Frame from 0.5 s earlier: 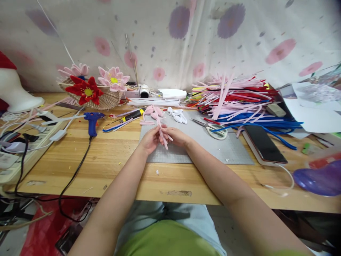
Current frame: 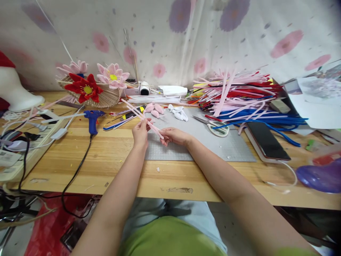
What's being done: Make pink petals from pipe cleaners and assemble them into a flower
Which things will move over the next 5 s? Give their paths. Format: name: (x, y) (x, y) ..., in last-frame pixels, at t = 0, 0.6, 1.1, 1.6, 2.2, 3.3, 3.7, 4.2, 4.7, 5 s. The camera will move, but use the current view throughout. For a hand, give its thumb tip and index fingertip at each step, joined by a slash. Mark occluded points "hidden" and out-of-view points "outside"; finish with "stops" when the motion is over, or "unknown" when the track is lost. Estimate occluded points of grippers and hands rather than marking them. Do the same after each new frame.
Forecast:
bunch of pink pipe cleaners: (150, 125) (158, 129) (160, 128) (159, 127) (157, 126) (152, 124) (152, 124) (130, 122) (134, 123) (145, 126)
left hand: (149, 118)/(152, 120) (162, 126)/(161, 126) (161, 125)/(161, 123) (161, 122)/(159, 120) (161, 121)/(157, 121) (152, 116)/(155, 120) (157, 122)/(158, 122) (131, 117)/(130, 117) (137, 119)/(138, 119) (147, 120)/(147, 122)
right hand: (158, 132)/(160, 139) (159, 129)/(162, 133) (159, 129)/(164, 128) (158, 124)/(162, 126) (153, 127)/(155, 130) (153, 125)/(157, 133) (154, 126)/(156, 134) (158, 126)/(160, 132) (151, 120)/(149, 121) (154, 125)/(154, 125)

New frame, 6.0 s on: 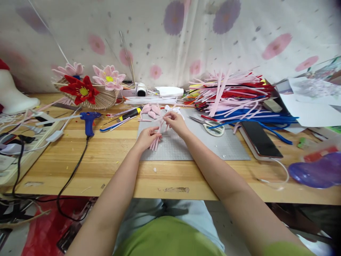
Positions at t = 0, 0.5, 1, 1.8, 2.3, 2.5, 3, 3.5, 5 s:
bunch of pink pipe cleaners: (158, 134) (159, 131) (159, 132) (160, 130) (164, 125) (163, 129) (159, 130) (156, 130) (151, 129)
left hand: (162, 135)/(161, 128) (162, 133)/(153, 117) (162, 133)/(151, 116) (162, 128)/(161, 128) (156, 129)/(157, 132) (158, 134)/(157, 138) (160, 126)/(157, 126) (158, 124)/(156, 124) (151, 120)/(147, 121)
right hand: (163, 118)/(164, 119) (176, 108)/(176, 109) (158, 125)/(159, 126) (160, 120)/(164, 124) (166, 115)/(168, 120) (164, 118)/(167, 123) (158, 123)/(153, 123) (159, 126)/(153, 124) (153, 130)/(155, 128)

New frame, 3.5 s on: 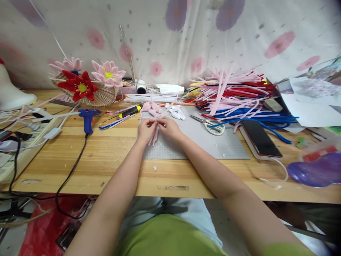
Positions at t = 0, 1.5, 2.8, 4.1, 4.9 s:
left hand: (158, 122)/(156, 123) (152, 118)/(147, 119) (157, 123)/(153, 122) (155, 119)/(153, 121) (152, 117)/(151, 120)
right hand: (159, 124)/(153, 122) (153, 128)/(155, 126) (154, 128)/(159, 126) (152, 130)/(154, 129) (151, 123)/(154, 130)

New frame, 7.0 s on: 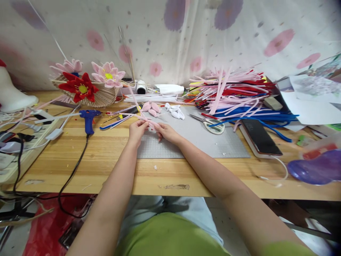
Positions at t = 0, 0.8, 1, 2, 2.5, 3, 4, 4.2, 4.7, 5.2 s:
bunch of pink pipe cleaners: (150, 124) (151, 126) (153, 127) (154, 129) (153, 127) (153, 125) (157, 126) (157, 125) (155, 127) (161, 119)
left hand: (150, 121)/(149, 123) (152, 122)/(149, 124) (153, 122)/(151, 124) (154, 124)/(152, 125) (153, 121)/(152, 123) (156, 120)/(157, 123) (159, 122)/(161, 121) (159, 123)/(160, 122) (158, 125)/(159, 123) (161, 125)/(160, 128)
right hand: (152, 125)/(152, 130) (152, 129)/(153, 134) (150, 131)/(155, 136) (152, 133)/(156, 136) (150, 124)/(152, 133) (151, 124)/(151, 133) (160, 118)/(162, 119) (160, 122)/(158, 120) (158, 122)/(162, 125) (160, 121)/(162, 124)

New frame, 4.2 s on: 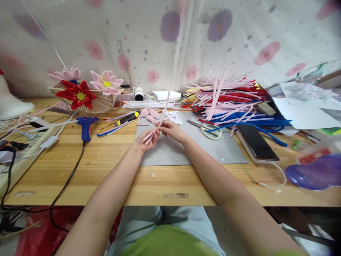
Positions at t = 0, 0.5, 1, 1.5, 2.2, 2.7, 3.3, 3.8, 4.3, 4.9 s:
bunch of pink pipe cleaners: (155, 132) (153, 133) (159, 126) (153, 131) (159, 127) (152, 131) (152, 129) (143, 128) (143, 130) (154, 135)
left hand: (157, 130)/(158, 128) (156, 131)/(157, 129) (159, 131)/(158, 134) (154, 131)/(155, 130) (159, 133)/(160, 135) (153, 126)/(154, 127) (152, 122)/(151, 123) (142, 121)/(143, 124) (145, 125)/(144, 125) (157, 128)/(151, 132)
right hand: (158, 128)/(156, 127) (156, 129)/(159, 131) (158, 127)/(160, 130) (158, 124)/(159, 118) (160, 130)/(161, 132) (156, 128)/(157, 131) (152, 130)/(153, 132) (166, 121)/(168, 131) (171, 124)/(175, 116) (154, 132)/(156, 134)

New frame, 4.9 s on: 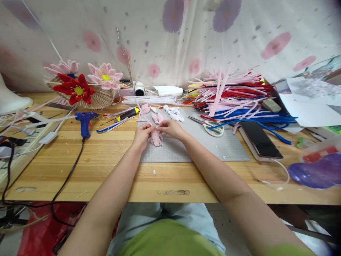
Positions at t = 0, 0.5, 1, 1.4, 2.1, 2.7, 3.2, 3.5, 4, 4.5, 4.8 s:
bunch of pink pipe cleaners: (155, 132) (154, 131) (162, 128) (160, 127) (155, 127) (156, 128) (156, 127) (157, 129) (152, 128) (154, 129) (154, 130)
left hand: (157, 125)/(152, 128) (155, 121)/(152, 126) (153, 122)/(154, 122) (159, 125)/(158, 126) (154, 123)/(153, 124) (158, 125)/(155, 126) (156, 123)/(154, 124) (155, 122)/(154, 123) (149, 120)/(148, 122) (151, 121)/(152, 122) (152, 121)/(152, 122)
right hand: (155, 129)/(157, 131) (152, 130)/(152, 132) (161, 128)/(162, 131) (161, 124)/(160, 126) (152, 131)/(154, 128) (153, 130)/(155, 129) (154, 128)/(153, 131) (154, 132)/(155, 133) (151, 128)/(153, 135) (153, 130)/(157, 135) (153, 130)/(156, 135)

